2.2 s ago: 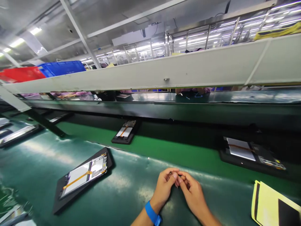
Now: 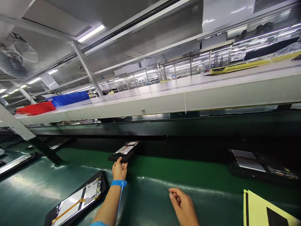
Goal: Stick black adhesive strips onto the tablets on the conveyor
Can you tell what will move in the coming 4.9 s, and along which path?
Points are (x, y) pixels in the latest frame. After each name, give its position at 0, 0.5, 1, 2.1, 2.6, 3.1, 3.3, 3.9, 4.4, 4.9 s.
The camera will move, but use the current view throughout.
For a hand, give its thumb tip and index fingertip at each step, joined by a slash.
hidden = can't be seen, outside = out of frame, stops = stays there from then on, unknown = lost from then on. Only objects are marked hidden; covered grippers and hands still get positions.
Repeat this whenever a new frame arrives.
open tablet on black foam tray: (126, 151) (152, 177) (174, 220) outside outside stops
left hand: (117, 155)/(119, 156) (134, 185)/(134, 180) (158, 224)/(156, 214) (167, 216)/(171, 217) outside/(175, 223) outside/(176, 222) outside/(176, 222) outside/(175, 222) outside/(174, 221) outside/(173, 221)
right hand: (170, 193)/(168, 193) (173, 197)/(169, 193) (175, 202)/(174, 200) outside/(176, 219) outside/(176, 219) outside/(175, 221) outside/(176, 221) outside/(175, 222) outside/(175, 223) outside/(175, 222)

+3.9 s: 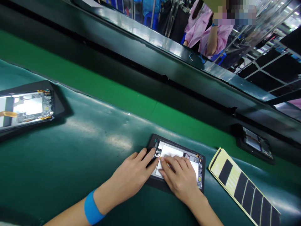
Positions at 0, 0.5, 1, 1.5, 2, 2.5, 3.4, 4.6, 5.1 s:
left hand: (146, 167)/(158, 158) (148, 166)/(158, 158) (149, 167)/(158, 159) (150, 168)/(158, 158) (149, 167)/(158, 159) (149, 166)/(161, 155) (139, 160)/(151, 133) (145, 163)/(152, 156) (148, 174)/(159, 159)
right hand: (163, 169)/(161, 160) (161, 171)/(160, 159) (161, 172)/(160, 159) (160, 171)/(158, 160) (162, 156)/(161, 157) (163, 154)/(161, 154) (136, 154)/(138, 157) (159, 159)/(161, 162) (159, 156)/(161, 158)

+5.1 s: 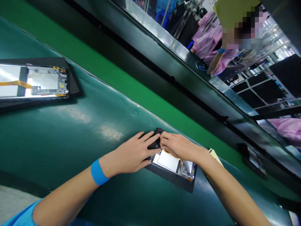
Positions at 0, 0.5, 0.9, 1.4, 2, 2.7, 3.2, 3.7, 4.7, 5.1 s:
open tablet on black foam tray: (171, 161) (171, 161) (172, 157) (181, 122) (243, 144) stops
yellow sheet of black adhesive strips: (215, 158) (215, 158) (215, 158) (215, 158) (215, 158) (236, 196) (228, 191) stops
left hand: (150, 161)/(161, 150) (151, 164)/(162, 150) (154, 161)/(162, 142) (151, 143)/(162, 130) (153, 150)/(166, 143) (204, 176)/(210, 166) (200, 174)/(206, 164) (201, 175)/(207, 164) (205, 177)/(207, 165) (213, 181)/(211, 165)
right hand: (162, 148)/(163, 149) (170, 141)/(168, 135) (168, 186)/(171, 163) (175, 138)/(175, 127) (192, 174)/(197, 163) (218, 171)/(214, 169) (213, 166)/(209, 165) (213, 164)/(210, 164) (214, 164)/(211, 166) (214, 166)/(211, 168)

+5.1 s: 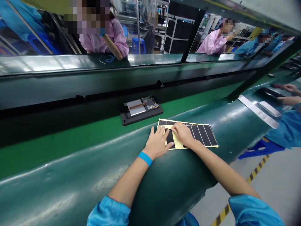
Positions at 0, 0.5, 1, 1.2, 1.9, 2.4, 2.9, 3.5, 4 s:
black adhesive strip: hidden (173, 138) (179, 141) (188, 142) (175, 173) (136, 169) (131, 170) (101, 173) (66, 191)
left hand: (174, 142)/(169, 130) (174, 144)/(170, 130) (177, 149)/(171, 130) (177, 150)/(170, 130) (164, 144)/(159, 123) (126, 151)/(164, 156) (119, 164)/(159, 165) (111, 171)/(112, 154) (25, 189)/(81, 156)
right hand: (173, 128)/(173, 131) (176, 132)/(176, 134) (187, 138)/(187, 140) (192, 140)/(192, 142) (190, 170)/(188, 170) (144, 154)/(145, 158) (131, 154)/(136, 155) (109, 156)/(114, 158) (112, 156)/(114, 159)

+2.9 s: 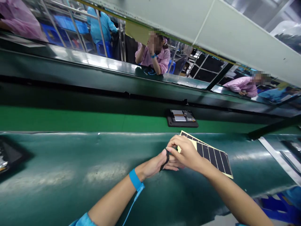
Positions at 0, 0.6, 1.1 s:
black adhesive strip: (166, 159) (135, 155) (122, 155)
left hand: (165, 149)/(187, 164) (142, 156)/(145, 144) (103, 142)/(132, 135)
right hand: (168, 147)/(170, 149) (145, 144)/(145, 147) (143, 145)/(143, 149)

